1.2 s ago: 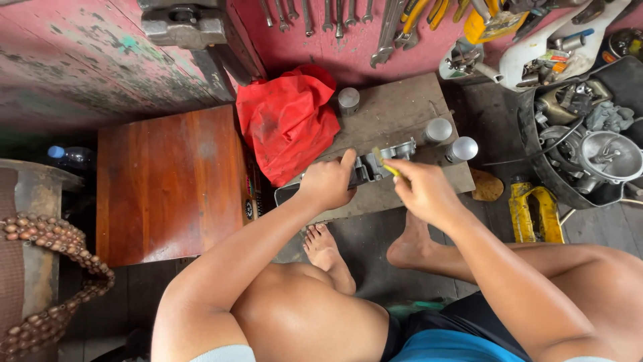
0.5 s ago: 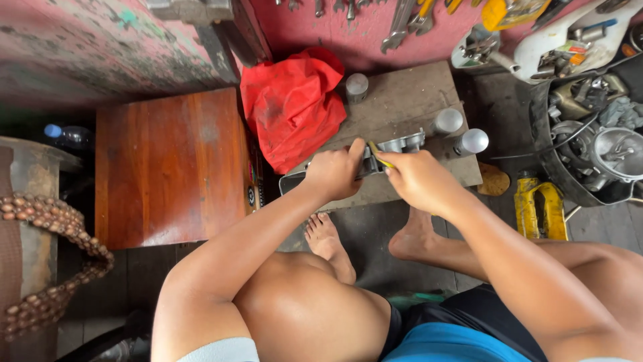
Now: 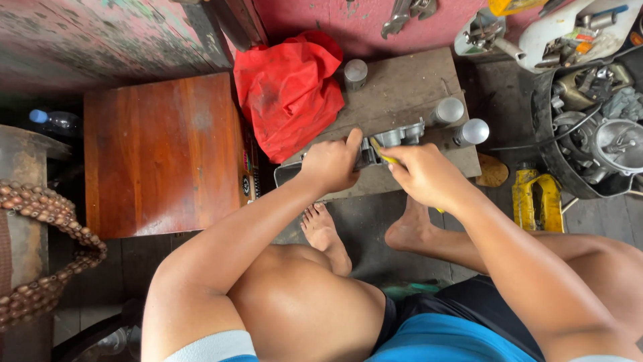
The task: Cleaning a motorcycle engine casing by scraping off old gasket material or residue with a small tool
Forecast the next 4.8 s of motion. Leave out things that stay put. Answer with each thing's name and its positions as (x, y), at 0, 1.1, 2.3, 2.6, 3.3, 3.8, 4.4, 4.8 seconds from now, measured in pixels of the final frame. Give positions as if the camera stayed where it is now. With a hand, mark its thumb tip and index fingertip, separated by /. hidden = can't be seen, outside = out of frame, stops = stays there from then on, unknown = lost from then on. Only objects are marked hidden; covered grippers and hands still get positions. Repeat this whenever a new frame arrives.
small yellow-handled wire brush: (389, 159) (381, 162) (403, 152) (405, 156) (414, 171) (398, 157) (397, 157) (390, 156)
left hand: (358, 176)/(352, 145) (356, 166)/(343, 139) (358, 173)/(349, 146) (357, 174)/(349, 145) (357, 166)/(345, 137) (355, 161)/(343, 130) (357, 172)/(351, 141) (355, 171)/(350, 143)
right hand: (396, 170)/(381, 161) (386, 169)/(368, 152) (406, 165)/(396, 150) (408, 164)/(393, 149) (420, 183)/(408, 167) (397, 168)/(389, 149) (404, 168)/(395, 152) (398, 163)/(386, 150)

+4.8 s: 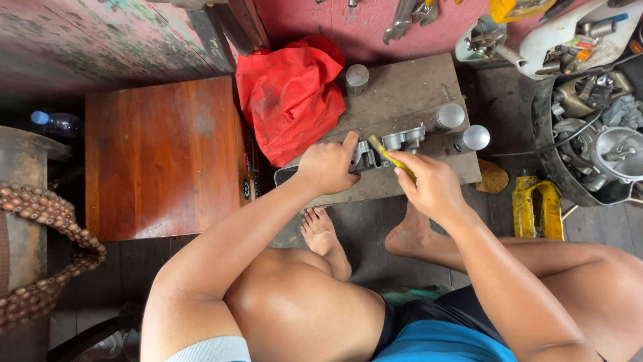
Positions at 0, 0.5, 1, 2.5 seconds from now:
silver metal engine casing: (362, 156) (362, 155) (360, 153) (360, 170)
small yellow-handled wire brush: (392, 160) (382, 149) (382, 147) (413, 173)
right hand: (399, 168)/(387, 154) (396, 164)/(386, 156) (398, 164)/(385, 153) (430, 186)/(414, 170)

